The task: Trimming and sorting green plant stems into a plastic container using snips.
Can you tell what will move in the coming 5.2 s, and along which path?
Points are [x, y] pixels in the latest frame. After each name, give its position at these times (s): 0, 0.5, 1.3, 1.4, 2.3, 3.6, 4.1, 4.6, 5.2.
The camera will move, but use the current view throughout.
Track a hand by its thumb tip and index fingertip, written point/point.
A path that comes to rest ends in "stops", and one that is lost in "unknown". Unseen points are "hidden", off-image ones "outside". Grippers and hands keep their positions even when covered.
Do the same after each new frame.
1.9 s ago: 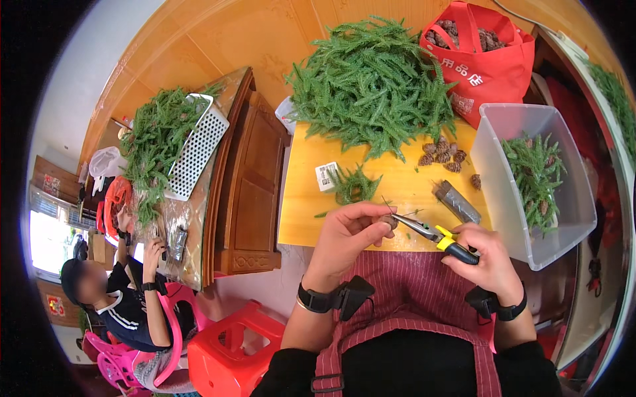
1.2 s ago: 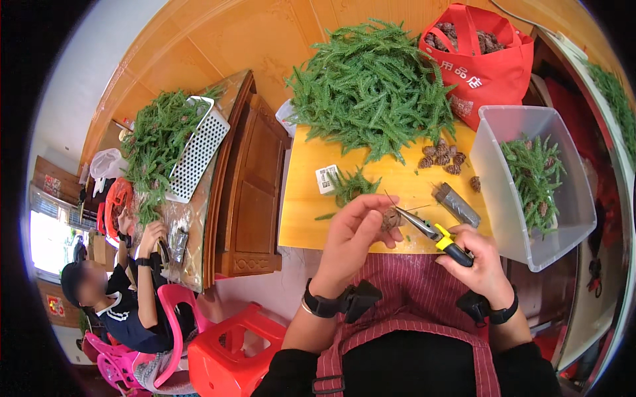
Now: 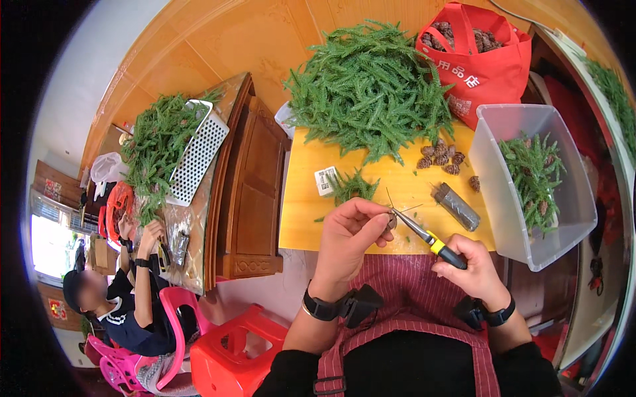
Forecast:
yellow and black needle-nose pliers: [430, 239] [428, 241] [425, 240] [424, 241] [412, 199] stops
small pine cone with wire: [390, 221] [392, 217] [385, 215] [382, 215] [410, 220] hidden hidden hidden [441, 235]
left hand: [382, 215]/[384, 212] [389, 221]/[385, 217] [392, 221]/[384, 203] [391, 222]/[382, 203] [412, 229]/[405, 214] outside unknown
right hand: [433, 270]/[447, 264] [430, 271]/[445, 268] [423, 268]/[441, 267] [423, 270]/[440, 269] [422, 222]/[412, 210] [565, 232]/[554, 238] [520, 238]/[528, 232] [511, 224]/[527, 228] [430, 242]/[439, 234]

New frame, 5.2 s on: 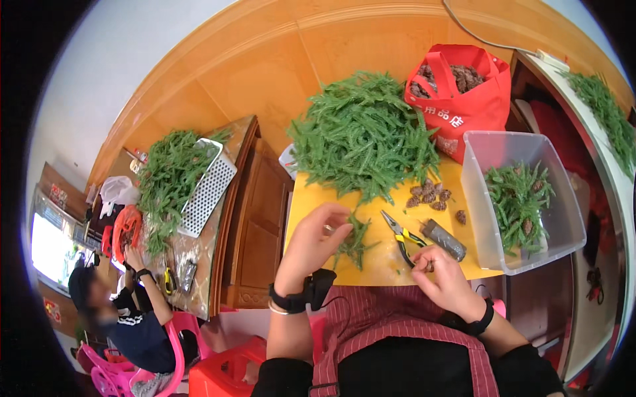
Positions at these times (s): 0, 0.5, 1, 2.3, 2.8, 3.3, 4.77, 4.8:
small pine cone with wire: [427, 266] [420, 234] [434, 195] hidden [427, 137] [409, 146] [406, 141] [405, 140]
small green sprig wreath: [353, 239] [352, 226] [401, 199] [375, 128] [384, 132] stops
left hand: [349, 229]/[348, 211] [352, 235]/[342, 225] [382, 207]/[383, 189] [368, 122]/[371, 117] [378, 132]/[372, 123] [380, 132]/[379, 125] [389, 135]/[384, 127] [391, 137]/[385, 128]
right hand: [417, 272]/[425, 265] [420, 232]/[415, 232] [431, 196]/[424, 189] [422, 124]/[414, 126] [415, 143]/[420, 128] [400, 152]/[407, 137] [399, 149]/[409, 131] [400, 149]/[409, 131]

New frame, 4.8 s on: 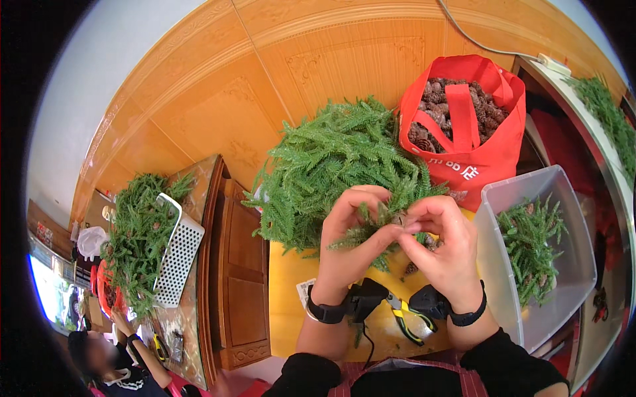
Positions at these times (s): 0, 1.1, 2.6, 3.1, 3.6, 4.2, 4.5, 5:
small green sprig wreath: [383, 222] [380, 311] [370, 329] [373, 326] [383, 320] [372, 330] stops
left hand: [390, 221]/[381, 208] [378, 311]/[377, 305] [390, 325]/[380, 314] [378, 322]/[373, 317] [371, 324]/[381, 318] [385, 323]/[385, 306] [391, 330]/[382, 315] [396, 328]/[388, 316]
right hand: [402, 235]/[416, 211] [434, 290]/[431, 289] [408, 315]/[400, 308] [413, 317]/[405, 306] [412, 320]/[414, 309] [404, 323]/[405, 315] [408, 326]/[407, 319] [412, 328]/[412, 326]

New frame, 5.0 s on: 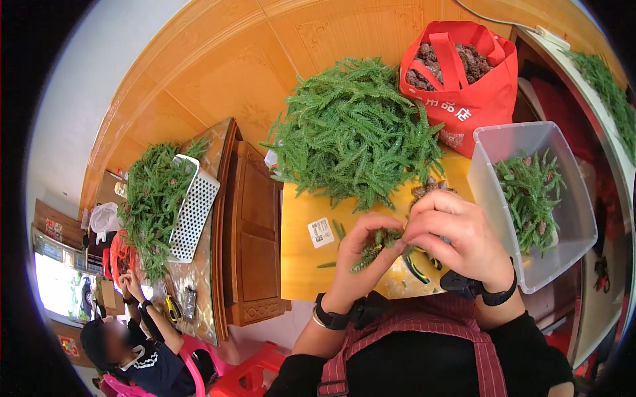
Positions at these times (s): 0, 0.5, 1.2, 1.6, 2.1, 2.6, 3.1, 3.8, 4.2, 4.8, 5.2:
small pine cone with wire: hidden [378, 254] hidden hidden hidden hidden hidden hidden hidden hidden [360, 250]
small green sprig wreath: [383, 243] [385, 248] [394, 247] [393, 247] [392, 255] [392, 254] [396, 247] [393, 242] [393, 241] [360, 240] [365, 247]
left hand: [401, 247]/[393, 232] [407, 258]/[401, 234] [414, 255]/[401, 234] [411, 254]/[403, 235] [412, 263]/[401, 242] [402, 258]/[397, 242] [402, 252]/[397, 237] [398, 248]/[391, 233] [401, 249]/[393, 233] [373, 244]/[362, 229] [362, 257]/[348, 233]
right hand: [415, 241]/[415, 236] [417, 239]/[417, 235] [427, 234]/[427, 225] [424, 231]/[423, 216] [417, 248]/[418, 232] [412, 249]/[415, 236] [407, 241]/[416, 232] [408, 236]/[411, 223] [413, 232]/[414, 228] [436, 233]/[437, 217] [411, 272]/[417, 253]

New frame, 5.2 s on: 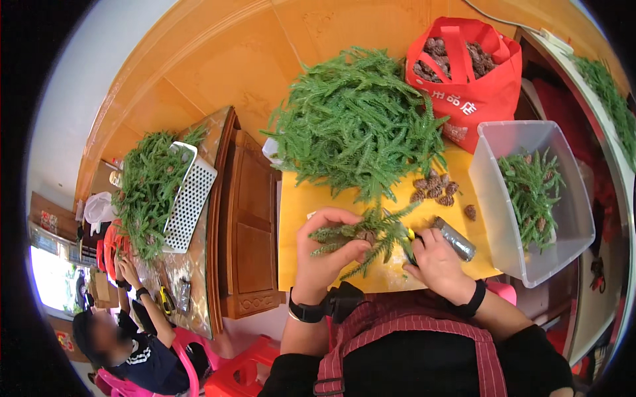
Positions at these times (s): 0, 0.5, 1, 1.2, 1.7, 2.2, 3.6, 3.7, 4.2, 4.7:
yellow and black needle-nose pliers: [408, 236] [436, 243] [442, 255] [441, 260] [437, 264] [437, 272] [440, 241] [440, 241] [440, 250] [437, 259]
small pine cone with wire: [365, 238] [369, 262] [373, 270] [372, 274] [372, 278] [375, 283] hidden hidden [379, 255] [375, 265]
small green sprig wreath: [370, 234] [374, 256] [377, 268] [375, 272] [373, 277] [373, 281] [384, 230] [380, 233] [372, 246] [372, 257]
left hand: [367, 245]/[353, 220] [365, 269]/[369, 240] [368, 280]/[380, 252] [366, 285]/[377, 259] [366, 286]/[382, 262] [367, 292]/[383, 271] [389, 244]/[388, 228] [386, 245]/[384, 225] [376, 264]/[374, 241] [374, 276]/[376, 252]
right hand: [411, 264]/[417, 245] [458, 261]/[450, 260] [453, 279]/[455, 272] [452, 281]/[454, 274] [455, 280]/[453, 274] [456, 281]/[454, 275] [448, 264]/[456, 256] [448, 269]/[455, 258] [452, 276]/[457, 264] [449, 286]/[451, 271]

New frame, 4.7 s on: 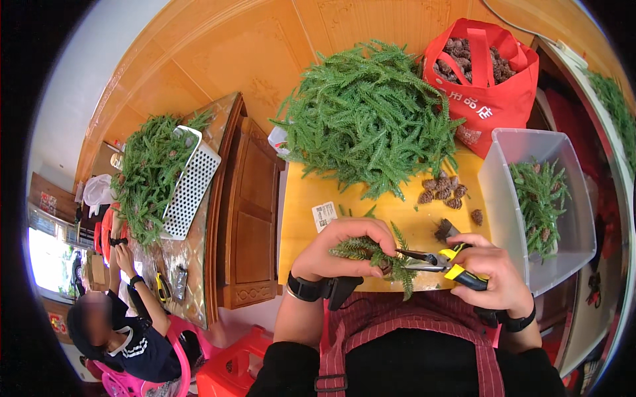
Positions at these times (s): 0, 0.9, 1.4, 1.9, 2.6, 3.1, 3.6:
yellow and black needle-nose pliers: [445, 263] [448, 254] [456, 244] [447, 243] [451, 247] [442, 252] [442, 256]
small pine cone with wire: [385, 266] [391, 253] [384, 229] [386, 226] [383, 232] [379, 265] [380, 267]
small green sprig wreath: [382, 258] [385, 245] [385, 228] [391, 227] [382, 228] [384, 258] [384, 261]
left hand: [383, 278]/[386, 253] [387, 258]/[390, 236] [387, 234]/[389, 216] [391, 231]/[392, 214] [385, 224]/[379, 213] [385, 250]/[387, 241] [387, 257]/[388, 244]
right hand: [455, 292]/[459, 277] [456, 283]/[461, 270] [461, 278]/[466, 264] [459, 270]/[462, 258] [461, 273]/[464, 263] [452, 280]/[458, 268] [450, 278]/[458, 267]

